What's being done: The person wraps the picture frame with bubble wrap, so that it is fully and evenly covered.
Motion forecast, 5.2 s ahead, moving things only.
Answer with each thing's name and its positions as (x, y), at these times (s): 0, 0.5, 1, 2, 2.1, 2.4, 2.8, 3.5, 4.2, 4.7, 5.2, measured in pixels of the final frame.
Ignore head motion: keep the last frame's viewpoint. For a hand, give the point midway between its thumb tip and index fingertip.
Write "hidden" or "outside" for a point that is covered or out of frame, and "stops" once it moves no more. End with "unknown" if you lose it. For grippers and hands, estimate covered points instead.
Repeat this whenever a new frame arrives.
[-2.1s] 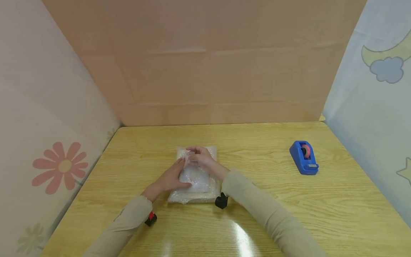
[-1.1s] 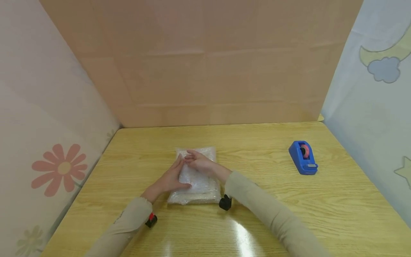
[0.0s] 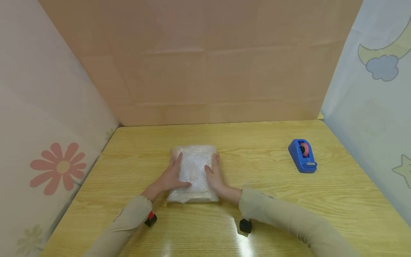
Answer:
right hand: (213, 161) (212, 163) (208, 168) (204, 171) unknown

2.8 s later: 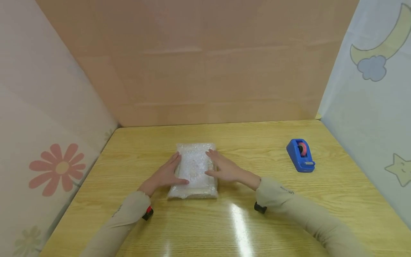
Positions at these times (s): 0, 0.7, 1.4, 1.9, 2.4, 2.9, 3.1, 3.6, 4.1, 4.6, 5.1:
strip of clear tape: hidden hidden hidden hidden hidden hidden hidden (311, 164) (312, 175) (309, 181) (308, 174)
right hand: (209, 163) (277, 149) (316, 163) (314, 164) (314, 164) (316, 162) (317, 163) (324, 174) (323, 188) (321, 193) (321, 171)

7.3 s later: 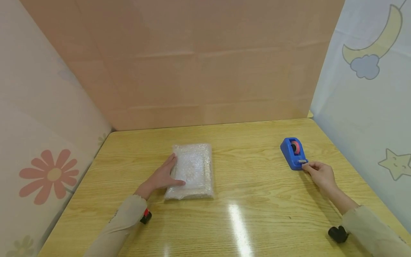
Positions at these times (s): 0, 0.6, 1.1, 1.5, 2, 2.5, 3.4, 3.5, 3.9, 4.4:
strip of clear tape: hidden hidden hidden (236, 159) (203, 163) (181, 170) stops
right hand: (309, 168) (305, 166) (275, 156) (238, 150) (204, 155) (182, 162) (185, 163) (185, 164) (186, 169) (188, 169)

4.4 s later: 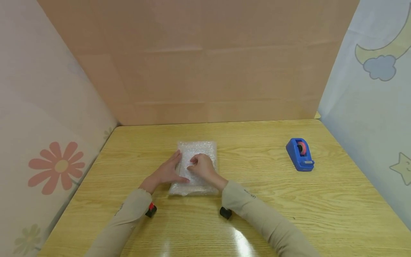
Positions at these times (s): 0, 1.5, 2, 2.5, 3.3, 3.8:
right hand: (192, 167) (191, 165) (188, 169) (187, 171) (196, 166) (208, 172)

